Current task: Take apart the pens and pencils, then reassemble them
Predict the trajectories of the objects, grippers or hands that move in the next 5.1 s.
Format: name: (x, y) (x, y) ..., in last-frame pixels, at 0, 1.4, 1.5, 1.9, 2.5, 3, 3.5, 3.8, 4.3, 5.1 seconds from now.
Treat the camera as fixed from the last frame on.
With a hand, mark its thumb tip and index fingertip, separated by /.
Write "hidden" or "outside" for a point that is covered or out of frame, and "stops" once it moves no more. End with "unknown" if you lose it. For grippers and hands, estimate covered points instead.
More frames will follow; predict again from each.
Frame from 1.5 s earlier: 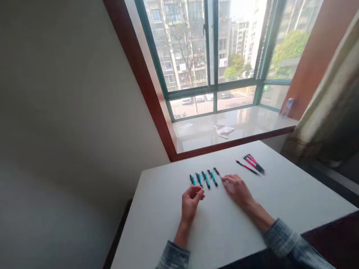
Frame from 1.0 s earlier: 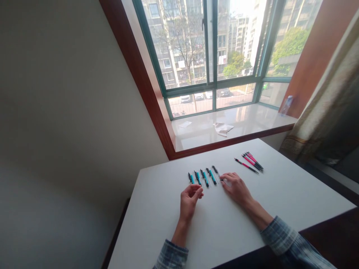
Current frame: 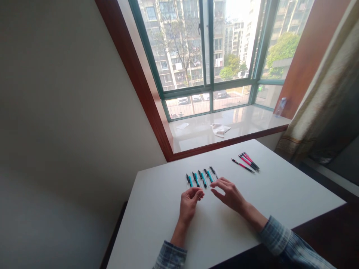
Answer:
pink pen barrel: (243, 166) (243, 166) (243, 166) (243, 166) (243, 166) (243, 167) (239, 165) (210, 207) (203, 221) (206, 216)
black pen grip section: (251, 171) (251, 171) (251, 171) (251, 171) hidden hidden hidden (219, 200) (212, 211) (215, 212)
left hand: (203, 190)/(203, 192) (194, 185)/(194, 183) (194, 185)/(194, 184) (194, 185)/(195, 185) (195, 187)/(195, 189) (191, 188)/(191, 193) (188, 189)/(188, 190) (206, 206)/(207, 198) (205, 216)/(208, 214) (208, 217)/(211, 214)
right hand: (213, 190)/(210, 189) (215, 172)/(212, 173) (215, 172)/(212, 174) (215, 173)/(213, 175) (230, 165)/(229, 165) (247, 169)/(246, 166) (246, 168)/(244, 164) (222, 200)/(221, 194) (231, 199)/(229, 212) (220, 204)/(229, 218)

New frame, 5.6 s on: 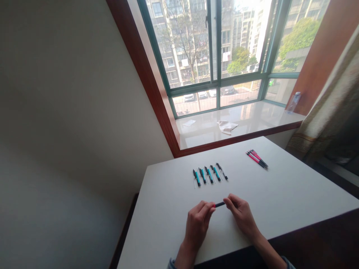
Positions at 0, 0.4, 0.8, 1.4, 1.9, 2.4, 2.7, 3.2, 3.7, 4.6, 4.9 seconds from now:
pink pen barrel: (212, 207) (212, 208) (211, 209) (211, 214) (211, 216) (211, 217) (212, 217) (208, 219) stops
left hand: (214, 210)/(218, 207) (213, 210)/(217, 207) (212, 208)/(215, 209) (212, 208)/(215, 216) (212, 208)/(214, 219) (212, 207)/(214, 220) (212, 207)/(214, 219) (216, 210)/(213, 219) (216, 211)/(216, 214) stops
right hand: (224, 199)/(231, 210) (225, 199)/(228, 207) (226, 202)/(222, 201) (226, 202)/(224, 199) (225, 205)/(226, 199) (227, 204)/(227, 193) (226, 202)/(226, 197) (227, 202)/(226, 196) (224, 204)/(225, 201) (224, 201)/(232, 213) (224, 202)/(229, 212)

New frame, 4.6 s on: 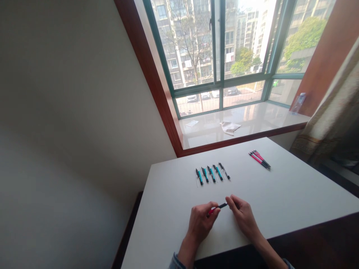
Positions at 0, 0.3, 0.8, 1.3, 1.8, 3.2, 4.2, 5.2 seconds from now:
pink pen barrel: (211, 211) (211, 212) (211, 211) (209, 211) (209, 211) (184, 196) (190, 199) (189, 203)
black pen grip section: (223, 205) (221, 205) (223, 207) (221, 204) (220, 205) (184, 186) (190, 190) (187, 188)
small silver pen tip: (226, 202) (226, 202) hidden hidden hidden (200, 190) hidden hidden
left hand: (219, 209)/(219, 210) (218, 209)/(218, 210) (220, 211)/(220, 212) (217, 208)/(218, 210) (216, 207)/(217, 211) (183, 194)/(188, 193) (192, 198)/(195, 200) (189, 198)/(196, 200)
right hand: (226, 199)/(234, 211) (226, 199)/(230, 209) (225, 199)/(233, 212) (225, 201)/(228, 206) (225, 202)/(223, 198) (202, 192)/(197, 188) (190, 194)/(187, 184) (189, 186)/(184, 173)

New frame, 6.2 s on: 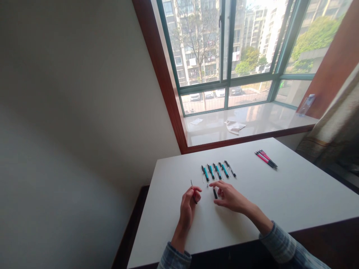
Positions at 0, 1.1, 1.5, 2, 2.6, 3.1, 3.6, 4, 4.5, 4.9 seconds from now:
pink pen barrel: (194, 193) (194, 193) (193, 193) (197, 197) (201, 197) (194, 195) (186, 194) (180, 194) stops
black pen grip section: (215, 194) (209, 188) stops
thin white ink refill: (192, 184) (191, 184) (191, 184) (195, 184) (206, 189) (209, 206) (202, 200) stops
left hand: (192, 189)/(200, 192) (192, 189)/(199, 192) (192, 189)/(199, 191) (196, 189)/(203, 194) (208, 198)/(211, 197) (204, 194)/(205, 194) (195, 188)/(195, 189) (188, 186)/(187, 187) stops
right hand: (217, 201)/(209, 187) (213, 195)/(206, 177) (213, 196)/(206, 178) (207, 187)/(204, 186) (210, 179)/(207, 183) (203, 197)/(203, 202) (209, 210)/(207, 209) (208, 209)/(203, 209) (207, 215)/(201, 219) (207, 211)/(203, 215)

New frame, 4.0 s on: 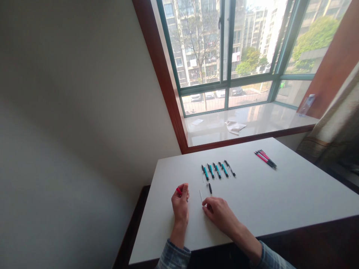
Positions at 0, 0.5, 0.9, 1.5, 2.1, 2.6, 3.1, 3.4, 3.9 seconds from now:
pink pen barrel: (179, 192) (180, 192) (180, 192) (180, 192) (194, 196) (195, 196) (193, 194) (191, 193) (200, 201)
left hand: (187, 185)/(187, 186) (188, 185)/(188, 187) (188, 185)/(188, 186) (189, 185)/(189, 186) (205, 193)/(207, 197) (205, 193)/(207, 197) (200, 189)/(204, 192) (199, 188)/(202, 190) (195, 188)/(204, 188)
right hand: (207, 207)/(202, 207) (206, 212)/(200, 217) (206, 209)/(202, 213) (208, 204)/(205, 208) (209, 202)/(200, 191) (210, 197)/(203, 191) (212, 192)/(204, 184) (218, 189)/(212, 188) (206, 203)/(209, 202)

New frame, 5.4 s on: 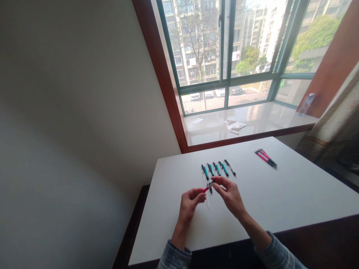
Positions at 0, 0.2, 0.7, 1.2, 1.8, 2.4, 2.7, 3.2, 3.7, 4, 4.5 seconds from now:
pink pen barrel: (208, 188) (209, 187) (220, 192) (215, 193) (214, 193) (213, 193) (213, 194) (213, 194) (214, 198) stops
right hand: (213, 183)/(211, 179) (215, 183)/(212, 178) (223, 200)/(215, 197) (220, 202)/(212, 197) (217, 204)/(212, 203) (215, 202)/(211, 202) (215, 203)/(211, 202) (214, 202)/(210, 202) (215, 201)/(209, 196) (212, 193)/(210, 191) (207, 193)/(206, 194)

